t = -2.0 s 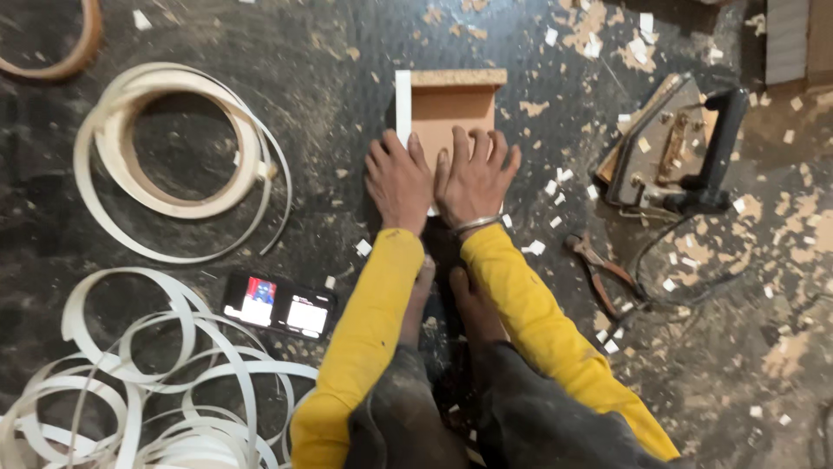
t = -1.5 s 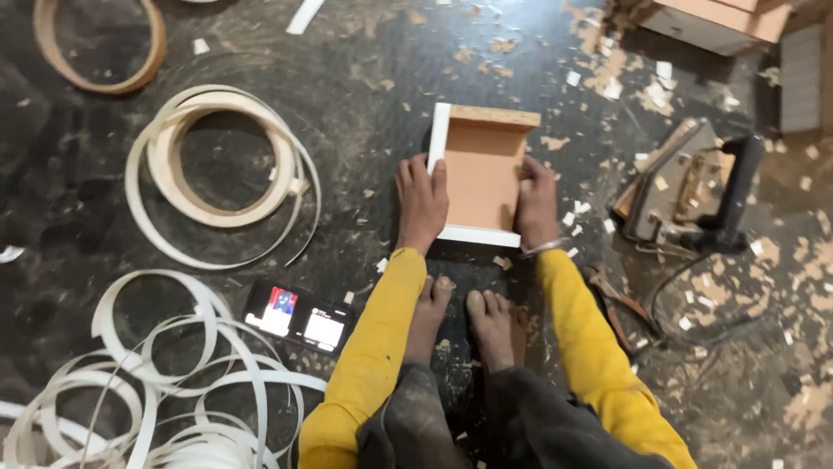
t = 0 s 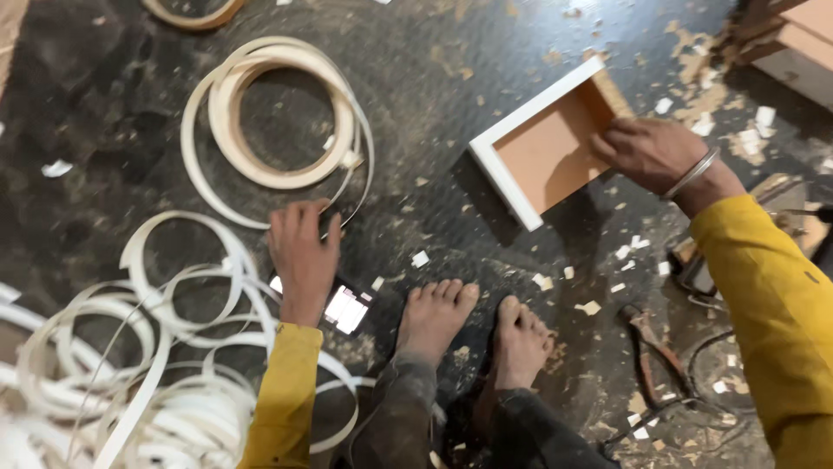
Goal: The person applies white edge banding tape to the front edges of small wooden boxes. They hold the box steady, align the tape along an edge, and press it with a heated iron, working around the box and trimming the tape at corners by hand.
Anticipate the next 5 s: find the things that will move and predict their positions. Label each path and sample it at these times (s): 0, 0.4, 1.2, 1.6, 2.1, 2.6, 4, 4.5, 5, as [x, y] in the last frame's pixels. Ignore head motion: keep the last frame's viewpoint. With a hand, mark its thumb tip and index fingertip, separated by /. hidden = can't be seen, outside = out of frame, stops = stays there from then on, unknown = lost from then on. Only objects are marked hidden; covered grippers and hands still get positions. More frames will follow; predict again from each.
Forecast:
small wooden box with white-banded edges: [553, 143] [594, 138] [592, 131] [572, 151] [570, 167] stops
clothes iron with black handle: [742, 254] [742, 254] [742, 254] [742, 254] [742, 254] [742, 254] [747, 267] [613, 267] [556, 251]
coiled white edge banding tape: [277, 130] [277, 130] [282, 126] [303, 122] [329, 138] [336, 142] [320, 147] [320, 149] [313, 150]
left hand: [342, 217]/[331, 202] [386, 210]/[377, 199] [442, 233]/[433, 211] [513, 201]/[506, 189] [518, 243]/[524, 223] [525, 237]/[530, 226] [523, 235]/[525, 225] [533, 240]/[537, 224] [490, 231]/[491, 211]
right hand: [622, 157]/[592, 141] [672, 138]/[637, 116] [542, 207]/[539, 171] [534, 232]/[564, 194] [548, 235]/[554, 216] [551, 253]/[558, 225] [768, 230]/[764, 241] [600, 236]/[639, 241] [542, 233]/[575, 233]

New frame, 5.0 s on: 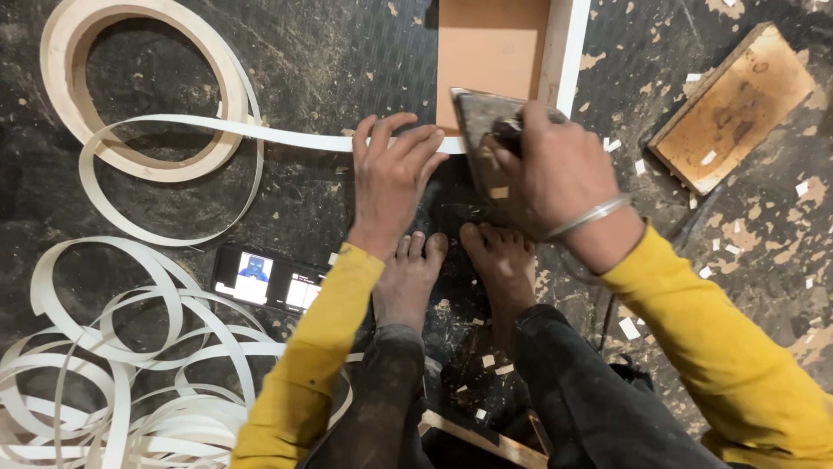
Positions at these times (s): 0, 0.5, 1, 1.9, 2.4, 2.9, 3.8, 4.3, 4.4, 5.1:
clothes iron with black handle: [518, 163] [501, 160] [566, 162] [471, 150] [479, 149] [550, 156] [719, 134] [742, 131] stops
coiled white edge banding tape: [163, 115] [164, 115] [156, 123] [146, 127] [147, 126] [153, 103] stops
left hand: [441, 157]/[437, 133] [432, 168]/[437, 135] [427, 147]/[415, 136] [347, 171]/[329, 171] [346, 173]/[328, 172] [451, 169]/[444, 123] [443, 161]/[443, 136] [448, 93]/[439, 87] [451, 88]/[439, 79] [450, 53]/[454, 75]
right hand: [497, 147]/[534, 138] [479, 142]/[519, 129] [542, 131]/[583, 128] [412, 148]/[452, 129] [433, 151]/[465, 136] [529, 132]/[568, 117] [744, 90]/[758, 99] [467, 90]/[493, 45] [485, 92]/[526, 43] [613, 91]/[577, 59]

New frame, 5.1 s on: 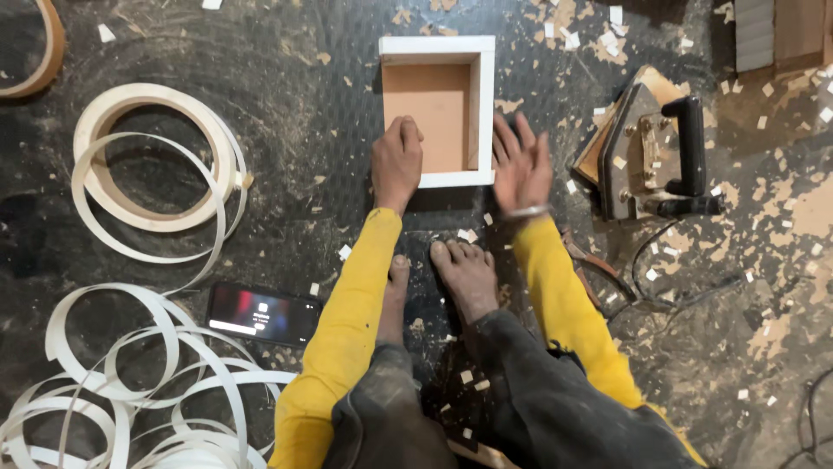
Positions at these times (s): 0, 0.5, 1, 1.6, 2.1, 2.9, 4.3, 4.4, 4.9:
small wooden box with white-banded edges: [437, 112] [437, 112] [437, 112] [437, 112] [430, 107] [416, 191] outside stops
small wooden box with raw chipboard sides: hidden hidden hidden hidden hidden outside outside outside [440, 139]
left hand: [408, 114]/[415, 132] [414, 121]/[413, 137] [424, 131]/[419, 146] [416, 142]/[414, 147] [411, 125]/[404, 137] [269, 189]/[287, 189] [385, 273]/[384, 265] [386, 271]/[387, 267] [338, 235]/[335, 241]
right hand: [551, 132]/[519, 110] [496, 178]/[496, 175] [458, 171]/[471, 171] [448, 127]/[458, 102] [462, 105]/[493, 81] [450, 154]/[457, 131] outside [542, 31]/[551, 2] [504, 113]/[485, 96]

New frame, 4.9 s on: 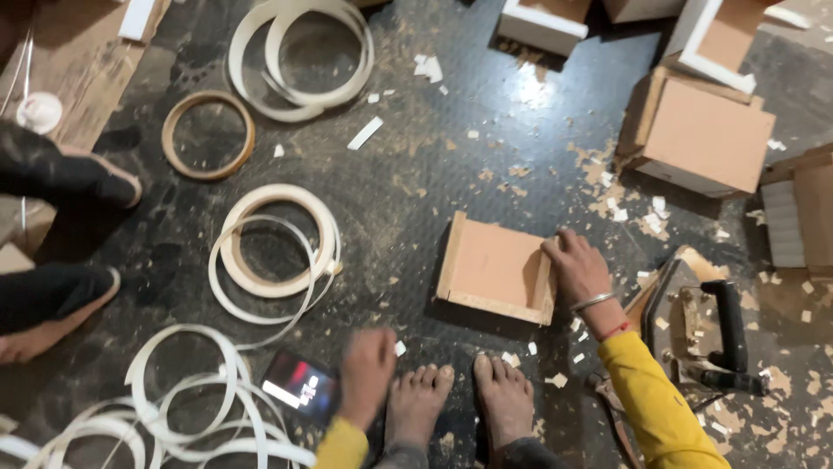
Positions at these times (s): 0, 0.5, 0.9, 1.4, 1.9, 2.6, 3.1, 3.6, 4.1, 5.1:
small wooden box with raw chipboard sides: [498, 270] [503, 263] [500, 259] [501, 268] [501, 268] [479, 268] stops
coiled white edge banding tape: [275, 254] [275, 254] [273, 243] [298, 253] [306, 253] [304, 237] [324, 266] stops
left hand: [392, 334]/[388, 339] [319, 309]/[310, 294] [316, 299]/[291, 281] [441, 281]/[440, 279] [468, 302]/[463, 309] [409, 236]/[419, 228] [469, 323]/[475, 298] [494, 322]/[498, 301] [483, 322]/[485, 301] [494, 323]/[492, 308]
right hand: [558, 259]/[543, 242] [494, 315]/[489, 285] [499, 303]/[484, 280] [479, 314]/[485, 286] [529, 318]/[528, 296] [540, 258]/[536, 248] [486, 324]/[486, 295] [525, 327]/[534, 302] [518, 329]/[520, 309] [526, 334]/[529, 304]

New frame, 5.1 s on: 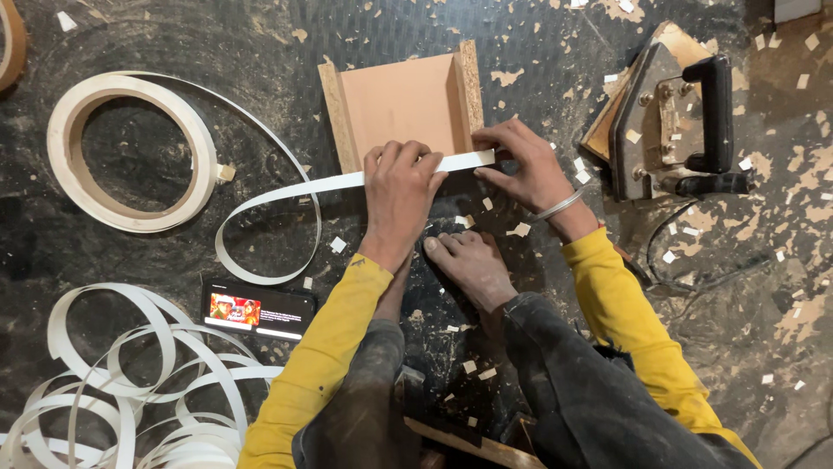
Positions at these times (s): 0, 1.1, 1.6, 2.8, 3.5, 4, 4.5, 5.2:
clothes iron with black handle: [674, 124] [569, 161] [523, 157] [419, 165] [469, 158] [478, 159] [404, 173] [371, 176]
coiled white edge banding tape: [185, 173] [162, 172] [154, 174] [148, 178] [161, 171] [164, 178] [152, 178] [150, 178]
left hand: [444, 177]/[437, 159] [444, 175]/[437, 160] [438, 177]/[432, 160] [368, 200]/[349, 172] [364, 181]/[350, 178] [365, 182]/[360, 177] [302, 194]/[299, 197] [295, 193]/[290, 197]
right hand: [484, 179]/[481, 143] [566, 141]/[593, 135] [515, 138]/[552, 131] [402, 136]/[441, 127] [453, 137]/[489, 126] [464, 140]/[499, 124] [369, 179]/[400, 158] [322, 184]/[345, 164]

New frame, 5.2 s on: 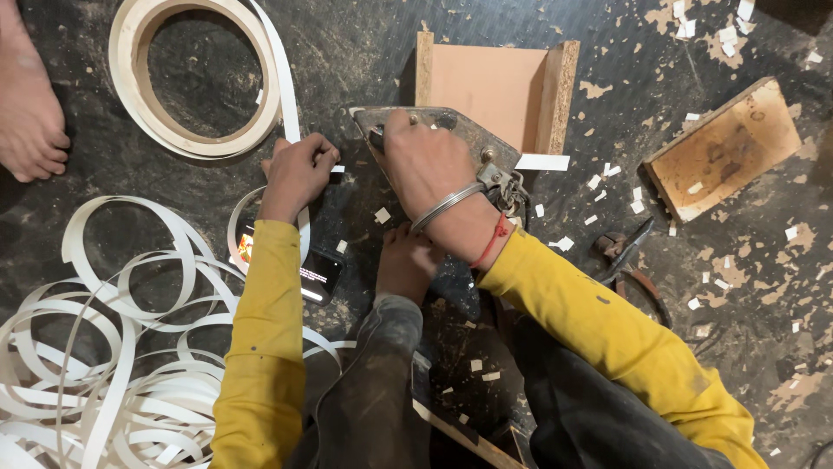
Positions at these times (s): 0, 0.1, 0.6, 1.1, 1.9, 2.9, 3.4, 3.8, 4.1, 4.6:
clothes iron with black handle: [440, 156] [441, 157] [474, 159] [550, 166] [751, 169] stops
left hand: [336, 154]/[330, 157] [337, 154]/[330, 157] [336, 149]/[323, 143] [437, 173]/[437, 150] [493, 104]/[492, 84] [375, 72]/[386, 54] [406, 69]/[402, 58] [435, 60]/[408, 62] [422, 64]/[407, 58] [427, 68]/[410, 44]
right hand: [378, 152]/[407, 137] [378, 153]/[407, 137] [420, 140]/[458, 146] [533, 137]/[565, 132] [694, 111]/[756, 64] [592, 105]/[590, 69] [437, 103]/[456, 63] [542, 99]/[571, 65] [487, 145]/[493, 116] [450, 68]/[460, 76]

